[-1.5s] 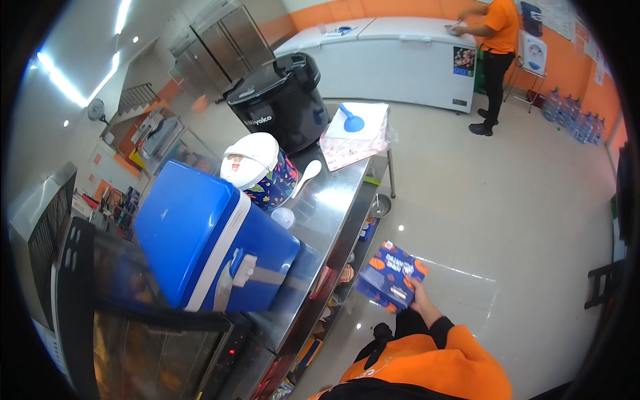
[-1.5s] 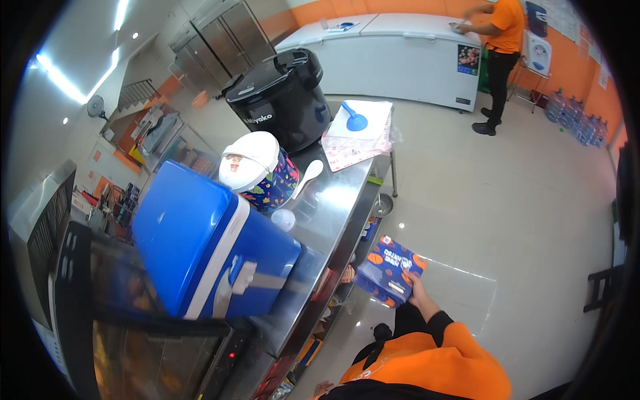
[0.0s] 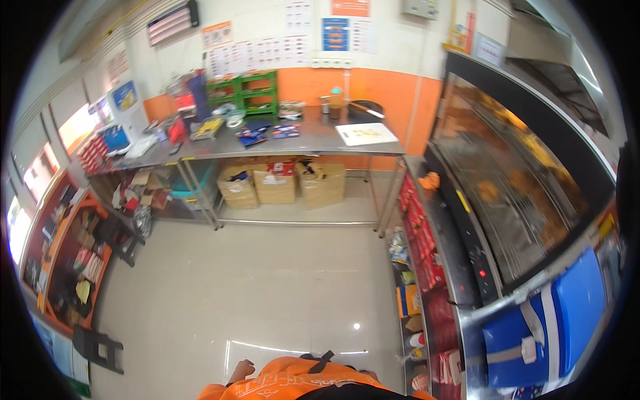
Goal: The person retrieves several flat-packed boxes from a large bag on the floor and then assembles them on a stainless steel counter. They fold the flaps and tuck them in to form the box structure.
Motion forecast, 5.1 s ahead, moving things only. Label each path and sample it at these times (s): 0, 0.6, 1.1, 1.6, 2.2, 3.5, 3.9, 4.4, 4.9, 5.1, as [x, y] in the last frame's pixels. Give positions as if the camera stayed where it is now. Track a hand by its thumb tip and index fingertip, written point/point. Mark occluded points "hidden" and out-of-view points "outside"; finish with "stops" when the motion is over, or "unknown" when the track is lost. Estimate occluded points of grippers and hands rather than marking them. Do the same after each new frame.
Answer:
blue and orange foldable takeaway box: [286, 131] [286, 131] [286, 131] [282, 136] [278, 118] [272, 124] [277, 120] [280, 115] [283, 107] [283, 108]
left hand: [251, 373]/[253, 369] [251, 324]/[250, 325] [246, 193]/[249, 192] [278, 148]/[272, 144] [264, 119]/[273, 124] [270, 139]/[272, 129] [273, 135]/[279, 124] [275, 125]/[272, 118] [275, 119]/[275, 114] [274, 118]/[275, 115]
right hand: [357, 374]/[360, 372] [344, 302]/[350, 306] [293, 142]/[301, 144] [285, 145]/[301, 141] [290, 130]/[294, 125] [278, 136]/[274, 130] [283, 133]/[281, 128] [281, 127]/[286, 131] [278, 120]/[278, 120] [278, 120]/[277, 121]

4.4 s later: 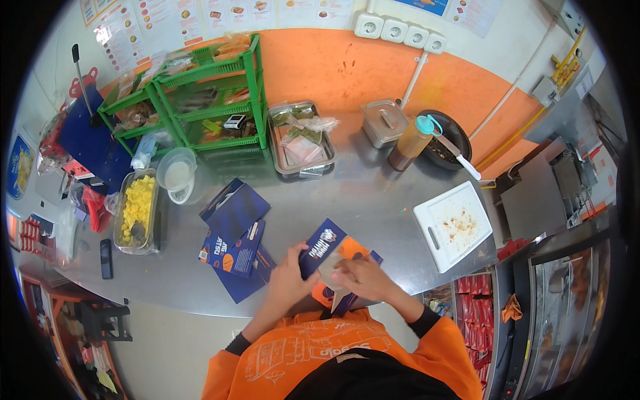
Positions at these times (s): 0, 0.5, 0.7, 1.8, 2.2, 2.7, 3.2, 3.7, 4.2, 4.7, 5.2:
blue and orange foldable takeaway box: [337, 266] [354, 267] [355, 271] [333, 275] [326, 286] [321, 300] [323, 290] [327, 276] [345, 278] [354, 300] [370, 314]
left hand: [316, 269]/[303, 246] [324, 279]/[315, 255] [317, 272]/[316, 254] [305, 273]/[314, 249] [311, 286]/[324, 264] [311, 293]/[325, 273] [314, 285]/[328, 263] [299, 259]/[308, 237] [321, 272]/[327, 246] [353, 305]/[368, 282] [346, 310]/[370, 289]
right hand: [335, 280]/[342, 272] [327, 269]/[323, 261] [327, 270]/[322, 263] [353, 295]/[353, 288] [335, 292]/[340, 287] [326, 304]/[333, 301] [323, 299]/[330, 300] [334, 297]/[361, 275] [311, 317]/[347, 265] [351, 322]/[367, 294] [391, 333]/[393, 331]

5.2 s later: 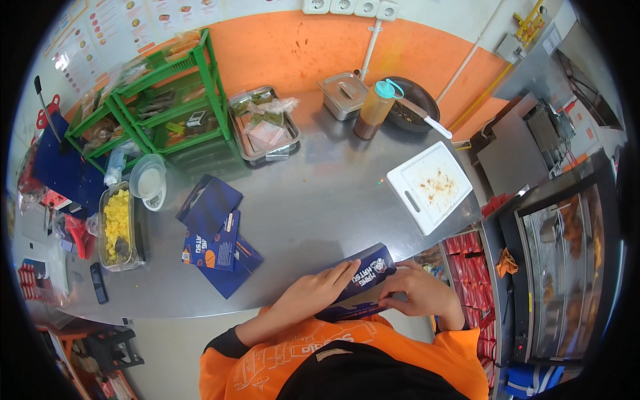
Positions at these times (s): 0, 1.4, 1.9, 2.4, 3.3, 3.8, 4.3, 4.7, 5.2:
blue and orange foldable takeaway box: [354, 284] [348, 286] [354, 279] [324, 216] [317, 203] [316, 202] [325, 205] [345, 210] [347, 235]
left hand: [333, 286]/[352, 260] [332, 287]/[349, 261] [347, 296]/[349, 263] [319, 231]/[306, 225] [233, 227]/[202, 192] [313, 210]/[300, 203] [326, 212]/[304, 200] [360, 236]/[336, 210] [358, 271]/[334, 218]
right hand: [383, 302]/[385, 300] [355, 303]/[354, 279] [348, 301]/[359, 266] [329, 217]/[340, 184] [316, 240]/[328, 215] [344, 196]/[341, 196] [351, 205]/[338, 209] [365, 211]/[342, 213] [355, 224]/[340, 220]

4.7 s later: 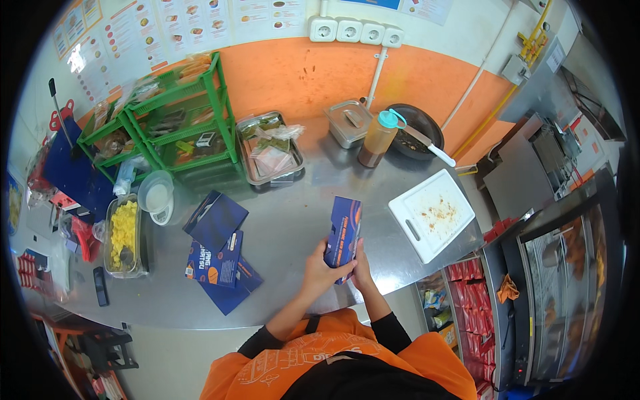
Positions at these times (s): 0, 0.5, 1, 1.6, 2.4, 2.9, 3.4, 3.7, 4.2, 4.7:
blue and orange foldable takeaway box: [343, 238] [343, 262] [336, 259] [335, 257] [312, 255] [321, 240] [327, 229] [319, 226] stops
blue and orange foldable takeaway box: [215, 220] [215, 220] [215, 220] [215, 220] [215, 220] [215, 220] [216, 217] [232, 216] [269, 275] [281, 266]
left hand: [356, 264]/[334, 238] [352, 297]/[332, 246] [335, 278]/[310, 237] [329, 283]/[311, 238] [310, 269]/[313, 254] [290, 250]/[284, 241] [232, 246]/[202, 216] [245, 257]/[222, 213] [269, 303]/[266, 291] [274, 279]/[234, 257]
right hand: [363, 239]/[341, 240] [352, 252]/[338, 247] [336, 278]/[338, 249] [334, 276]/[335, 249] [312, 271]/[340, 236] [332, 237]/[342, 236] [338, 230]/[348, 219] [300, 252]/[308, 232] [299, 301]/[295, 292] [284, 305]/[287, 280]

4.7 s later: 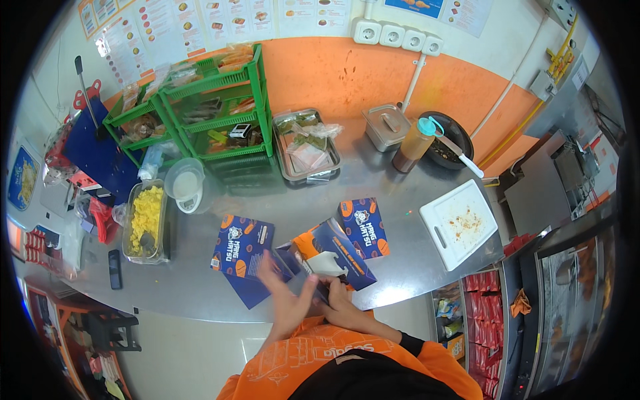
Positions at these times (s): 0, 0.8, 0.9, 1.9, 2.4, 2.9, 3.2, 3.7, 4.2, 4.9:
blue and orange foldable takeaway box: [322, 263] [326, 279] [325, 277] [330, 277] [353, 277] [348, 265] [317, 280] [341, 294] stops
left hand: [308, 276]/[270, 251] [312, 266]/[291, 235] [313, 265]/[292, 232] [307, 262]/[299, 222] [329, 259]/[318, 232] [321, 239]/[317, 211] [303, 244]/[313, 219] [338, 293]/[346, 255] [337, 306]/[332, 277] [339, 296]/[330, 270]
right hand: [313, 302]/[319, 278] [318, 319]/[310, 299] [321, 312]/[316, 299] [336, 310]/[339, 250] [356, 315]/[357, 260] [361, 272]/[369, 240] [326, 317]/[344, 282] [321, 335]/[343, 282] [324, 330]/[349, 283] [332, 336]/[344, 288]

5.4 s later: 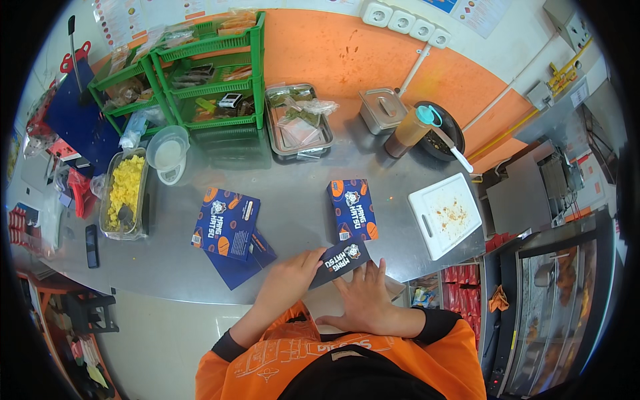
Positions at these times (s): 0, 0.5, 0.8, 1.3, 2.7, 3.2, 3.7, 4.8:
blue and orange foldable takeaway box: [342, 278] [346, 288] [348, 288] [345, 289] [345, 300] [349, 306] [336, 298] [339, 281]
left hand: [319, 267]/[322, 249] [321, 281]/[336, 256] [324, 281]/[341, 257] [323, 277]/[335, 258] [323, 298]/[339, 276] [331, 298]/[345, 279] [341, 282]/[344, 276] [336, 296]/[331, 258]
right hand: [320, 321]/[334, 266] [326, 322]/[359, 277] [344, 327]/[358, 286] [354, 320]/[360, 308] [374, 312]/[368, 292] [373, 331]/[357, 314] [361, 316]/[348, 295] [345, 282]/[348, 246]

